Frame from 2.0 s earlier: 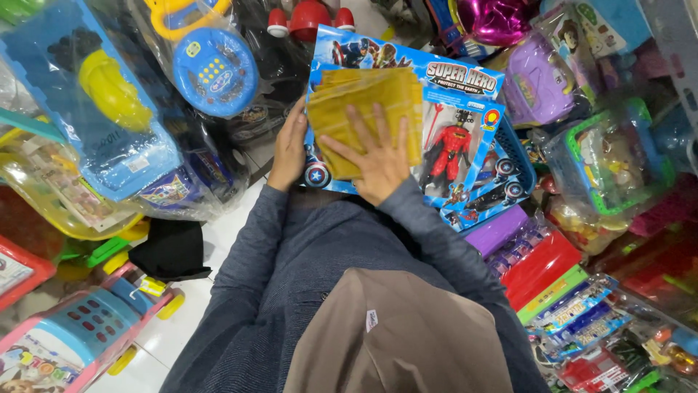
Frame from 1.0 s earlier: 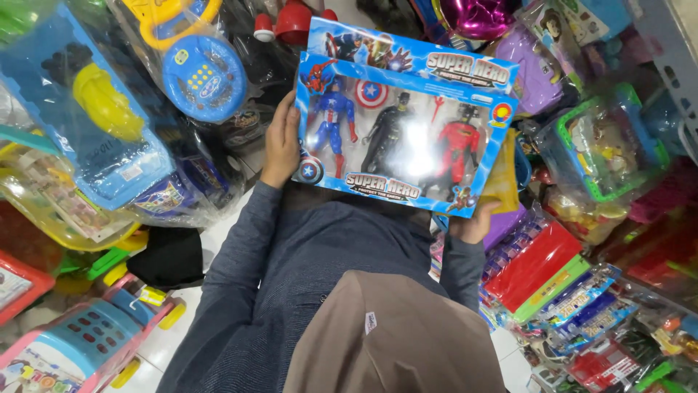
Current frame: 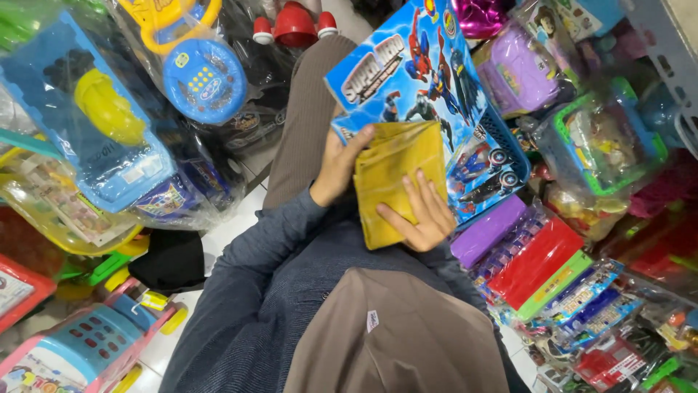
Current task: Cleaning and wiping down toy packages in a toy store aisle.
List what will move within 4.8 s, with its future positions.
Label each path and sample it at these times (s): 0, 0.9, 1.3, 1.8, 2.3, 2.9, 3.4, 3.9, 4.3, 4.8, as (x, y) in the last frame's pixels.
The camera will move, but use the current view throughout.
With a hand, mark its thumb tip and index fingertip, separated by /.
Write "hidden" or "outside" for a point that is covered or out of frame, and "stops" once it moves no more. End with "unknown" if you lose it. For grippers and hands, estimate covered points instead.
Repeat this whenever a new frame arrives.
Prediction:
folded yellow cloth: (399, 180) (384, 147) (394, 107) (394, 59) (312, 62) (343, 80) (320, 154) (421, 143) (389, 140) (447, 62)
blue Super Hero toy box: (409, 93) (366, 116) (365, 112) (364, 113) (369, 114) stops
left hand: (375, 136)/(360, 94) (271, 88)/(268, 70) (273, 85)/(262, 64) (264, 83)/(262, 63) (256, 83)/(261, 64) (255, 89)/(264, 68) (272, 82)/(274, 57) (271, 83)/(264, 56) stops
right hand: (395, 214)/(381, 200) (384, 187)/(367, 152) (391, 156)/(372, 113) (370, 106)/(360, 52) (329, 107)/(279, 71) (324, 147)/(305, 99) (353, 191)/(308, 171) (398, 177)/(401, 142) (377, 185)/(355, 147) (420, 92)/(438, 50)

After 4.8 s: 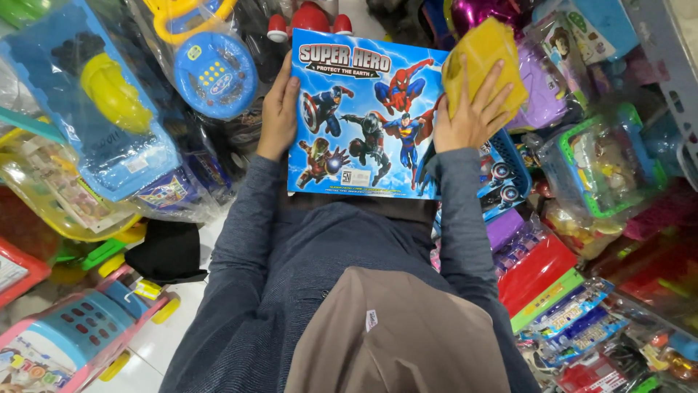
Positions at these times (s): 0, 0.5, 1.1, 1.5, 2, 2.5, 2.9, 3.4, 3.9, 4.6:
folded yellow cloth: (484, 74) (361, 74) (356, 112) (409, 132) (466, 153) (491, 179) (455, 195) stops
blue Super Hero toy box: (390, 117) (389, 118) (391, 116) (390, 112) (390, 118) (399, 115) (440, 115) (527, 135) (557, 132) (572, 137)
left hand: (295, 82)/(290, 54) (294, 79)/(292, 53) (284, 76)/(293, 52) (292, 78)/(288, 49) (309, 83)/(296, 48) (319, 113)/(305, 79) (353, 155)/(317, 99) (429, 162)/(478, 96) (487, 189)/(551, 134) (464, 202)/(552, 149)
right hand: (442, 101)/(465, 61) (359, 129)/(317, 91) (346, 162)/(314, 119) (388, 175)/(371, 137) (445, 191)/(451, 155) (466, 191)/(480, 167) (510, 194)/(512, 159) (562, 150)/(580, 128) (596, 143)/(609, 113) (625, 156)/(648, 127)

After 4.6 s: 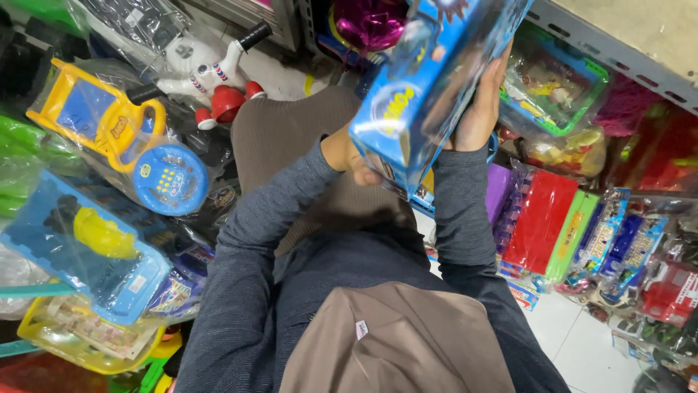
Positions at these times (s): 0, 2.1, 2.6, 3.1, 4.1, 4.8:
folded yellow cloth: (428, 181) (428, 181) (428, 181) (428, 181) (442, 130) (545, 115)
blue Super Hero toy box: (438, 134) (438, 134) (438, 134) (438, 134) (442, 114) (366, 124)
right hand: (499, 68)/(509, 32) outside outside (513, 101)/(524, 83) (451, 141)/(485, 130) (586, 112)/(583, 100)

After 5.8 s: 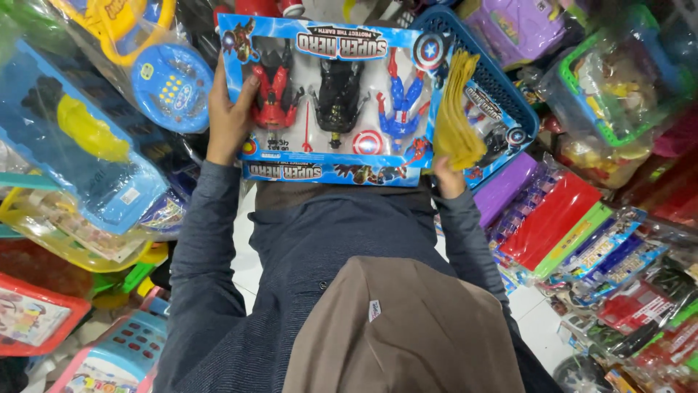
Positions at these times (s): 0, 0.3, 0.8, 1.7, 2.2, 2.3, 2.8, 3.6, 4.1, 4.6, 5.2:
folded yellow cloth: (458, 111) (472, 56) (476, 57) (480, 85) (460, 54) (456, 39) (430, 68) (425, 77) (418, 108) (402, 137) (399, 123)
blue Super Hero toy box: (333, 100) (350, 115) (351, 115) (355, 121) (335, 82) (338, 83) (358, 88) (358, 98) (358, 95) (358, 87) (336, 81)
left hand: (257, 79)/(236, 46) (275, 90)/(254, 55) (275, 92)/(244, 49) (278, 93)/(249, 50) (276, 107)/(201, 57) (282, 101)/(248, 22) (298, 101)/(283, 62) (307, 120)/(288, 82) (308, 124)/(287, 84) (301, 116)/(280, 81) (294, 130)/(258, 106)
right hand: (440, 148)/(454, 109) (458, 104)/(467, 86) (460, 110)/(467, 90) (461, 124)/(467, 102) (433, 111)/(465, 54) (430, 93)/(464, 37) (415, 126)/(434, 73) (403, 129)/(428, 86) (399, 154)/(421, 110) (380, 180)/(403, 136) (394, 166)/(400, 127)

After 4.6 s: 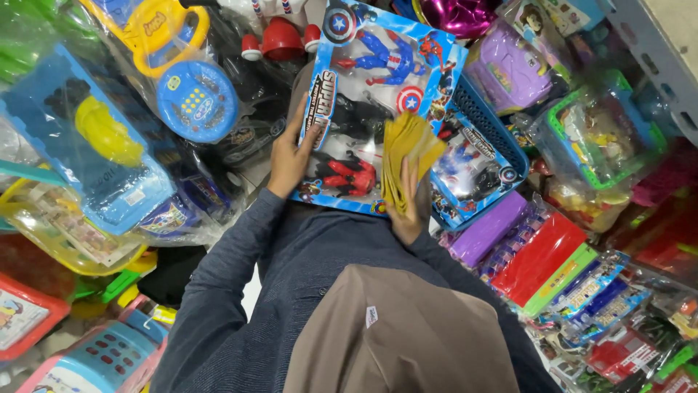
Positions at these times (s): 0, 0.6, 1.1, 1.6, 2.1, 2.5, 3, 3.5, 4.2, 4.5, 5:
folded yellow cloth: (409, 158) (410, 144) (409, 147) (441, 150) (451, 142) (464, 101) (439, 87) (392, 90) (410, 100) (337, 62) (444, 127)
blue Super Hero toy box: (374, 109) (355, 102) (355, 106) (350, 114) (350, 125) (353, 121) (354, 128) (361, 147) stops
left hand: (320, 129)/(305, 96) (310, 141)/(280, 116) (343, 33)/outside (267, 103)/(258, 95) (272, 136)/(257, 110) (280, 135)/(257, 102) (280, 137)/(257, 101) (291, 141)/(277, 103) (294, 141)/(281, 103) stops
right hand: (385, 196)/(409, 158) (400, 184)/(409, 149) (415, 197)/(412, 150) (426, 187)/(442, 155) (438, 182)/(447, 161) (446, 147)/(450, 132) (435, 116)/(442, 82) (401, 138)/(378, 99) (420, 143)/(405, 118) (343, 109)/(324, 68) (454, 164)/(447, 144)

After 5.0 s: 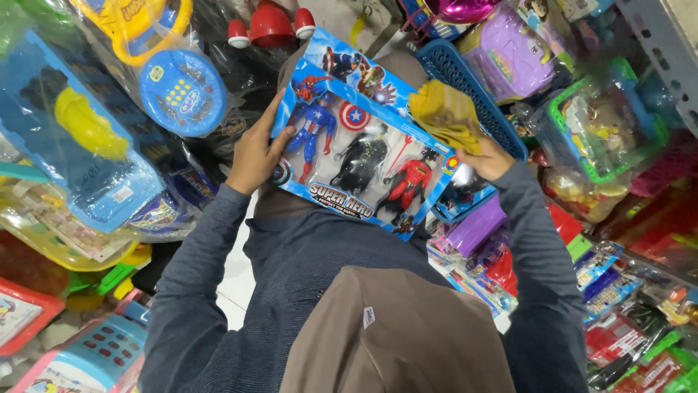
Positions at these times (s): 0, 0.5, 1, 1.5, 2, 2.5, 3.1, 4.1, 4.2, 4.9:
folded yellow cloth: (446, 115) (467, 106) (524, 131) (392, 141) (413, 137) (422, 129) (404, 120) (311, 88) (304, 76) (341, 104)
blue Super Hero toy box: (365, 140) (359, 126) (377, 99) (391, 84) (396, 80) (361, 91) (361, 100) stops
left hand: (292, 131)/(278, 90) (267, 113)/(244, 79) (293, 121)/(291, 114) (324, 120)/(306, 103) (323, 121)/(311, 106) (288, 125)/(269, 93) (281, 130)/(260, 88) (258, 117)/(255, 86) stops
right hand: (457, 154)/(449, 133) (469, 147)/(466, 125) (502, 147)/(501, 140) (373, 170)/(379, 152) (385, 159)/(406, 149) (390, 157)/(419, 120) (379, 180)/(365, 125) (318, 133)/(276, 87) (312, 125)/(270, 81) (330, 162)/(288, 122)

